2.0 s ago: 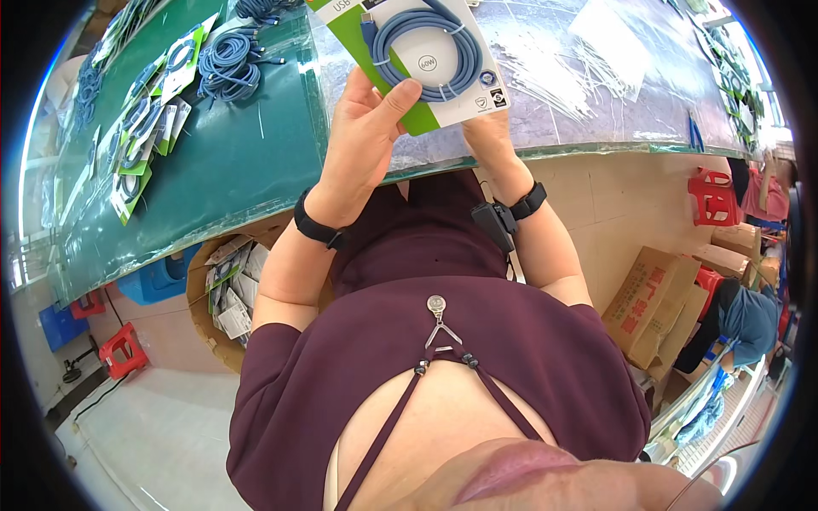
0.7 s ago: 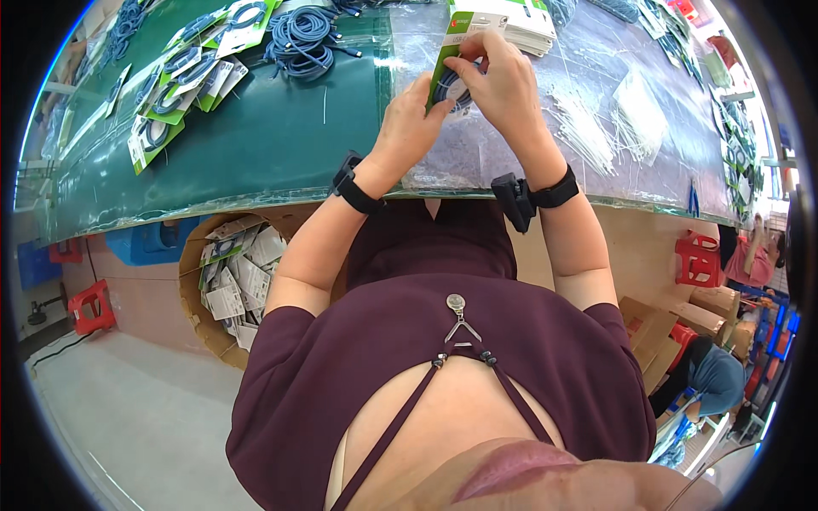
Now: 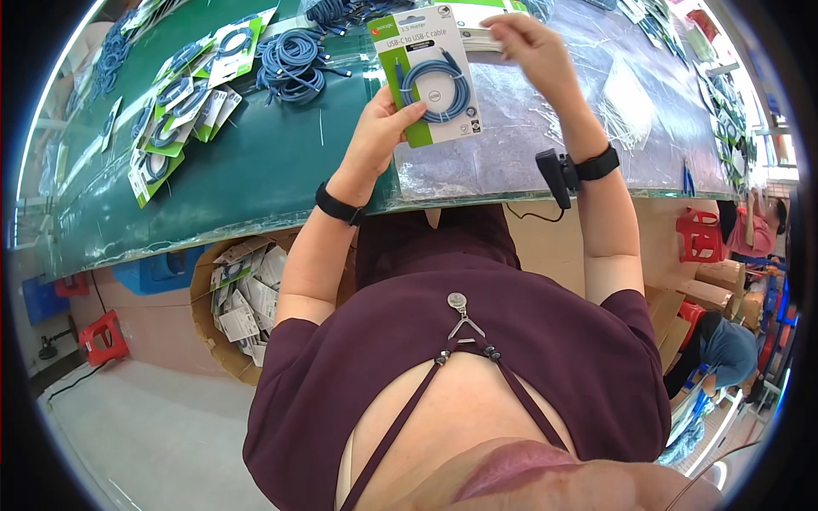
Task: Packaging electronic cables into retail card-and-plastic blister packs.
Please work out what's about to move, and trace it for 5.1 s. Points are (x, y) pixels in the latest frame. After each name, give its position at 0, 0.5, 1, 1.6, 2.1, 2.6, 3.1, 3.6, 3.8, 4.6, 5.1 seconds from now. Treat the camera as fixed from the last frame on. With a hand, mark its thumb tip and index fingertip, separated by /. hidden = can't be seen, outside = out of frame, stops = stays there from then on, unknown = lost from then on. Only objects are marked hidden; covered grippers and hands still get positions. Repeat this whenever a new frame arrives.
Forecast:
green-white card with blue cable attached: (428, 77) (421, 80) (414, 71) (423, 80) (427, 84) (418, 75) (190, 57) (209, 65) stops
green-white backing card: (478, 13) (478, 13) (478, 13) (478, 13) (478, 13) (478, 13) (478, 13) (478, 13) (478, 13) (504, 73) (497, 72)
left hand: (425, 102)/(425, 83) (412, 105)/(415, 84) (401, 94)/(404, 78) (417, 109)/(415, 86) (428, 113)/(419, 87) (416, 103)/(397, 81) (186, 66)/(193, 59) (303, 9)/(309, 11) (410, 21)/(407, 19) (437, 72)/(439, 41) (277, 29)/(264, 29)
right hand: (491, 37)/(483, 26) (447, 51)/(441, 38) (442, 80)/(419, 68) (449, 70)/(462, 39) (435, 81)/(425, 63) (444, 87)/(443, 67) (475, 101)/(470, 90) (474, 106)/(469, 95) (470, 107)/(466, 96) (498, 81)/(489, 77) (486, 86)/(481, 81)

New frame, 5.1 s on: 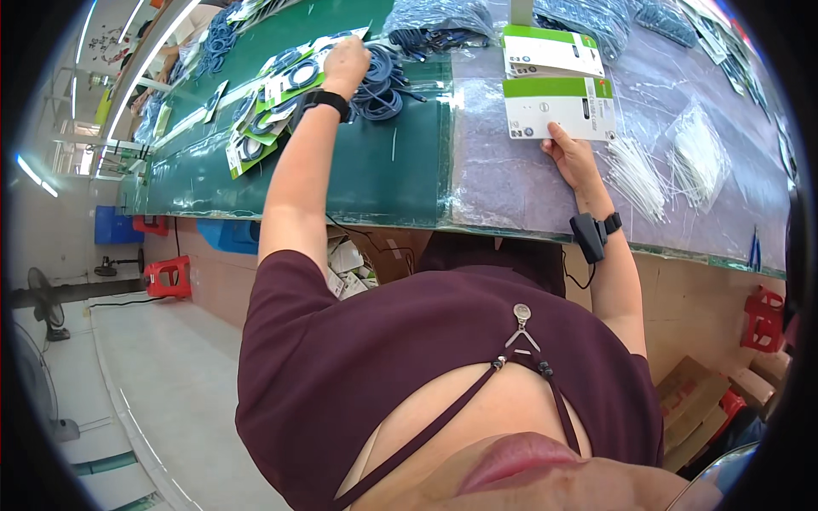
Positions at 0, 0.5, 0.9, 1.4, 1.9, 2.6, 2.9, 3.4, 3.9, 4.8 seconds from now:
green-white backing card: (559, 109) (542, 116) (562, 121) (570, 126) (580, 130) (555, 136) (553, 143) (555, 155) (559, 172) (543, 151)
coiled blue cable: (377, 61) (478, 62) (535, 112) (538, 122) (544, 124) (522, 132) (524, 139) (534, 151) (546, 164) (558, 184)
left hand: (363, 51)/(352, 49) (472, 73)/(467, 60) (526, 113)/(528, 94) (523, 123)/(522, 92) (526, 149)/(532, 136) (513, 138)/(516, 140) (515, 144)/(520, 145) (526, 153)/(530, 154) (542, 175)/(543, 176) (516, 154)/(535, 154)
right hand: (549, 123)/(546, 116) (533, 132)/(525, 133) (555, 133)/(543, 142) (551, 140)/(540, 150) (560, 152)/(550, 146) (581, 181)/(590, 177) (568, 186)/(567, 182) (582, 190)/(586, 186) (566, 144)/(562, 127) (587, 197)/(570, 179)

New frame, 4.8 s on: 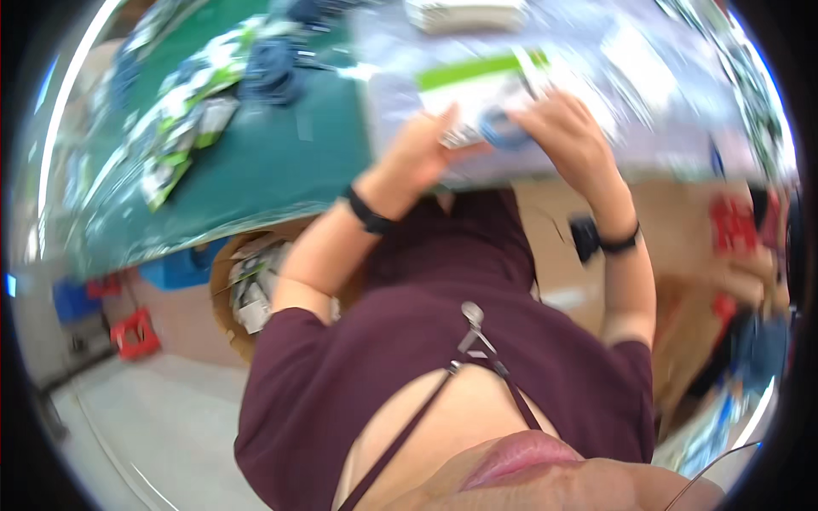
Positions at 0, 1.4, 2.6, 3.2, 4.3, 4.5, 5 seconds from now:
green-white backing card: (483, 96) (470, 109) (465, 114) (466, 108) (492, 72) (493, 71) (497, 77)
coiled blue cable: (507, 125) (467, 107) (461, 104) (459, 97) (468, 66) (468, 69) (472, 73)
white zip tie: hidden hidden hidden (581, 113) (498, 115) stops
left hand: (453, 102)/(475, 101) (456, 121)/(475, 108) (454, 124)/(453, 104) (453, 116)/(456, 100) (443, 81)/(473, 76) (447, 85)/(473, 78) (450, 85)/(479, 80)
right hand: (543, 135)/(521, 116) (504, 138)/(489, 124) (568, 119)/(574, 113) (587, 105)/(591, 107) (517, 128)/(516, 119) (515, 123)/(514, 116) (515, 121)/(512, 113)

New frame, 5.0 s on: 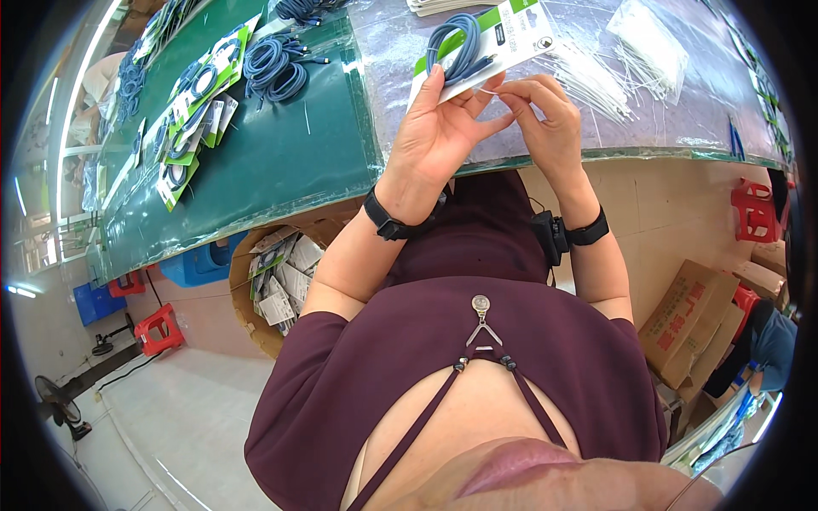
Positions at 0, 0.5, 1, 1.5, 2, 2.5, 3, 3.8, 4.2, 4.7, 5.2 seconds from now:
green-white backing card: (481, 50) (489, 56) (481, 59) (477, 61) (469, 62) (505, 107) (546, 149) (546, 159) (544, 162) (486, 68) (438, 60)
coiled blue cable: (454, 49) (465, 52) (459, 51) (461, 51) (476, 57) (550, 104) (637, 84) (670, 85) (665, 89) (506, 93) (479, 59)
white zip tie: (489, 92) (486, 98) (482, 104) (478, 111) (496, 109) hidden hidden hidden hidden hidden (477, 78)
left hand: (431, 64)/(462, 56) (439, 69)/(468, 61) (451, 76)/(466, 69) (456, 82)/(464, 71) (470, 89)/(462, 65) (487, 121)/(481, 90) (491, 141)/(513, 126) (491, 145)/(519, 136) (489, 147)/(519, 136) (482, 119)/(484, 86) (459, 85)/(444, 56)
right hand: (507, 95)/(503, 86) (505, 91)/(507, 82) (499, 101)/(501, 84) (527, 107)/(530, 89) (504, 106)/(507, 104) (510, 119)/(511, 110) (495, 149)/(492, 115) (492, 178)/(482, 123) (492, 178)/(482, 126) (509, 146)/(515, 128) (500, 87)/(499, 80)

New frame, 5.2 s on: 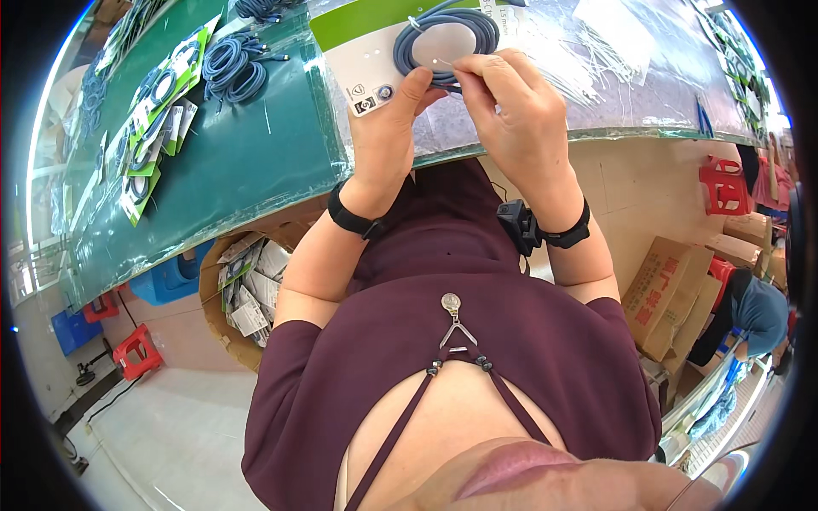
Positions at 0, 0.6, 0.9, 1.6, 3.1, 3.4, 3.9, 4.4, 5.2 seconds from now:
green-white backing card: (403, 49) (415, 50) (423, 49) (410, 45) (415, 46) (424, 54) (453, 71) (435, 55) (425, 106)
coiled blue cable: (445, 46) (450, 48) (457, 56) (446, 49) (411, 39) (427, 48) (459, 66) (437, 50) (426, 112)
white zip tie: (444, 64) (442, 67) (440, 77) (437, 66) (424, 76) (431, 83) (449, 103) (444, 84) (459, 126)
left hand: (425, 72)/(409, 44) (428, 76)/(415, 51) (437, 84)/(428, 67) (429, 80)/(429, 67) (408, 79)/(405, 56) (415, 83)/(404, 52) (427, 91)/(420, 59) (420, 93)/(413, 67) (368, 70)/(390, 46)
right hand: (468, 72)/(467, 65) (461, 74)/(460, 65) (459, 72)/(456, 62) (461, 75)/(450, 58) (445, 73)/(447, 51) (460, 77)/(459, 56) (454, 82)/(462, 61) (477, 86)/(461, 65) (479, 69)/(446, 65)

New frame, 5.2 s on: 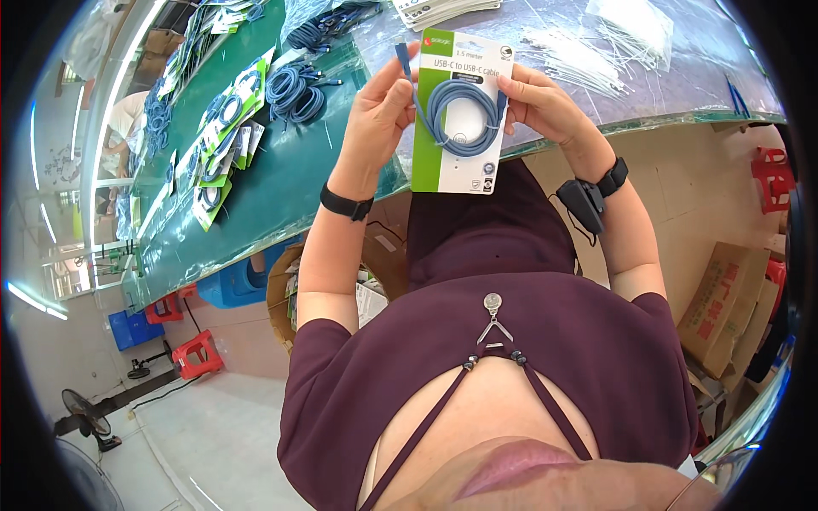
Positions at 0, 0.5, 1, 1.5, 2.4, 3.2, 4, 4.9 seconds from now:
green-white backing card: (460, 112) (467, 82) (459, 80) (457, 86) (443, 89) (431, 88) (456, 86) (447, 42)
coiled blue cable: (461, 118) (477, 85) (480, 79) (473, 84) (467, 76) (444, 81) (462, 84) (442, 40)
white zip tie: (492, 128) (496, 67) (479, 58) (470, 57) (448, 58) (423, 62) (442, 64) hidden
left hand: (405, 86)/(422, 64) (432, 86)/(451, 75) (452, 101)/(454, 88) (447, 103)/(448, 87) (440, 101)/(439, 85) (422, 101)/(415, 85) (434, 105)/(429, 94) (422, 68)/(433, 64)
right hand: (501, 73)/(475, 75) (489, 50)/(492, 32) (471, 113)/(476, 79) (477, 108)/(475, 61) (476, 109)/(463, 78) (543, 61)/(551, 42) (571, 72)/(574, 70) (557, 52)/(553, 48)

